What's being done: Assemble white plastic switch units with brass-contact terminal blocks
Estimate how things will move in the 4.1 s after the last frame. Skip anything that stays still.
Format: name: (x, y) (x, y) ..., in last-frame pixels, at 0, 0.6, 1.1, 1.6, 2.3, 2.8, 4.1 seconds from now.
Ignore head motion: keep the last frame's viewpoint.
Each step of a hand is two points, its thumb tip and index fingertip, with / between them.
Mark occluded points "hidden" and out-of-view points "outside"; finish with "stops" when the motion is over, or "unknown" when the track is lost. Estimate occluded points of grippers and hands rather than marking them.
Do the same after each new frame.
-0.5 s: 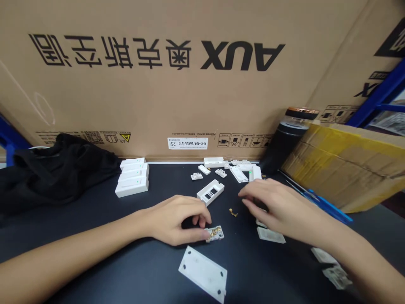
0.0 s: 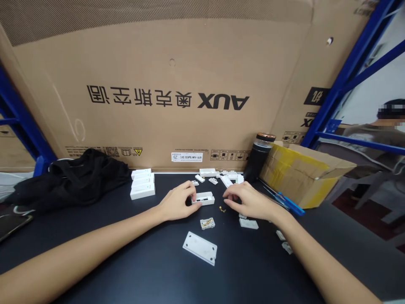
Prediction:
white switch housing with cutouts: (203, 198) (181, 179) (183, 179) (176, 179) stops
small white slotted terminal base: (195, 182) (195, 182) (195, 182) (195, 184) (194, 191) (193, 196) (192, 195)
small white plastic terminal block: (243, 216) (243, 216) (243, 216) (243, 216) (243, 216) (239, 207) (235, 214)
left hand: (201, 204)/(193, 201) (181, 181)/(173, 183) (187, 188)/(187, 183) (189, 191)/(195, 183) (190, 199)/(192, 198) (189, 193)/(192, 192) (191, 191)/(194, 189)
right hand: (226, 200)/(226, 202) (225, 202)/(224, 205) (210, 225)/(210, 220) (213, 204)/(213, 202) (242, 192)/(242, 193) (238, 212)/(241, 208) (219, 191)/(217, 190)

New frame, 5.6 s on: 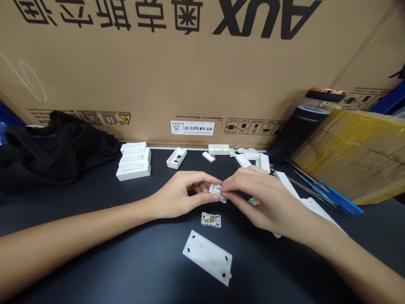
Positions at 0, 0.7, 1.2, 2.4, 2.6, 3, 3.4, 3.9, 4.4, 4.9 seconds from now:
small white slotted terminal base: (218, 193) (213, 193) (219, 199) (216, 201) (220, 195) (217, 198) (203, 193) (205, 199) stops
left hand: (218, 198)/(223, 187) (212, 198)/(217, 188) (217, 204)/(223, 194) (209, 224)/(206, 204) (209, 212)/(204, 201) (217, 207)/(218, 193) (204, 199)/(203, 193) (206, 203)/(201, 198) (201, 201)/(206, 198) (204, 206)/(204, 200)
right hand: (228, 194)/(223, 197) (224, 191)/(220, 198) (220, 191)/(224, 199) (219, 206)/(220, 205) (221, 197)/(225, 198) (216, 192)/(222, 200) (218, 190)/(216, 190) (225, 193)/(220, 192) (215, 200)/(223, 198) (213, 201)/(225, 200)

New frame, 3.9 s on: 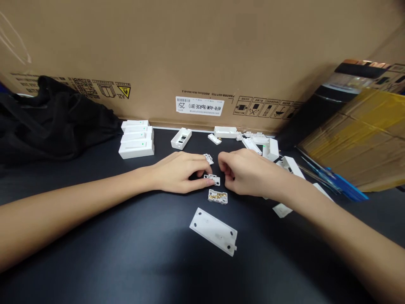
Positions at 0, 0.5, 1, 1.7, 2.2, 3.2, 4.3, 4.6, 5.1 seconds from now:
flat white plate with four holes: (213, 231) (213, 231) (213, 231) (213, 231) (213, 231) (236, 176) (231, 178) stops
small white slotted terminal base: (212, 180) (214, 182) (213, 182) (215, 182) (217, 182) stops
left hand: (214, 184)/(207, 179) (208, 182)/(213, 179) (211, 186)/(211, 181) (212, 187)/(214, 180) (213, 187)/(216, 176) (214, 187)/(215, 177) (215, 187)/(215, 182) (214, 186)/(215, 183) (213, 184)/(215, 187)
right hand: (232, 175)/(228, 174) (224, 181)/(233, 179) (221, 182)/(235, 181) (228, 179)/(230, 181) (246, 200)/(253, 198) (238, 182)/(229, 176) (236, 186)/(231, 189) (236, 187)/(229, 187) (234, 187)/(215, 186)

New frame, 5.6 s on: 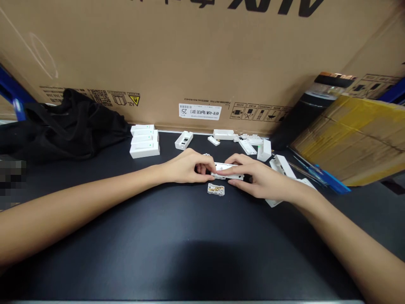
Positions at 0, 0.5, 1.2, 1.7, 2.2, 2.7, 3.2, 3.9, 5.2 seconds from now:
flat white plate with four holes: (228, 171) (227, 171) (227, 171) (239, 153) (234, 156) (231, 152) (239, 143) (227, 155) (222, 150)
left hand: (214, 179)/(214, 175) (213, 179)/(213, 171) (214, 178)/(213, 175) (213, 178)/(216, 161) (200, 175)/(208, 173) (208, 181)/(212, 171) (208, 179)/(211, 173) (209, 178)/(211, 176) (212, 179)/(212, 175)
right hand: (230, 182)/(213, 173) (231, 183)/(215, 172) (232, 183)/(215, 170) (240, 161)/(231, 143) (235, 162)/(229, 149) (233, 155)/(227, 148) (241, 139)/(242, 155) (230, 152)/(229, 151) (218, 169)/(220, 166)

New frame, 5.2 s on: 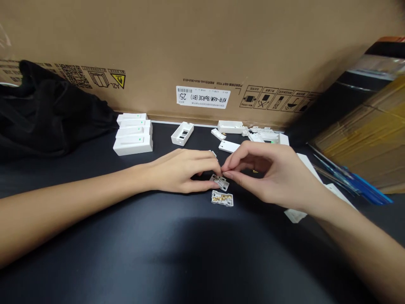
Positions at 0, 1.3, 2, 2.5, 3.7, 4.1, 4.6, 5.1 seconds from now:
tiny metal pin: (222, 173) (221, 163) (216, 159) (215, 157) (222, 166) (222, 169) (223, 167) (226, 168)
left hand: (218, 187)/(217, 180) (218, 164)/(214, 165) (214, 163)/(210, 163) (213, 161)/(210, 162) (221, 170)/(216, 169) (220, 171)/(218, 170) (220, 172)/(221, 171) (225, 171)/(220, 173)
right hand: (227, 175)/(231, 173) (227, 172)/(221, 170) (225, 181)/(223, 177) unknown

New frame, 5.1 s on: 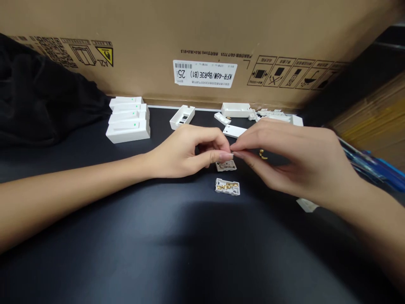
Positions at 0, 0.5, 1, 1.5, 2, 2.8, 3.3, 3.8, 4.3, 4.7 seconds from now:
flat white plate with four holes: (237, 132) (237, 132) (237, 132) (237, 132) (237, 132) (237, 132) (237, 132) (237, 132) (240, 133) (249, 136)
left hand: (231, 156)/(225, 159) (242, 154)/(229, 158) (241, 149)/(229, 154) (227, 176)/(227, 156) (223, 169)/(226, 157) stops
right hand: (243, 150)/(230, 158) (243, 152)/(231, 161) (242, 146)/(233, 152) (239, 158)/(237, 168) (233, 160)/(232, 168) (242, 159)/(236, 165) (237, 158)/(233, 161) (236, 159)/(236, 160) (251, 139)/(247, 138) (247, 140)/(250, 135)

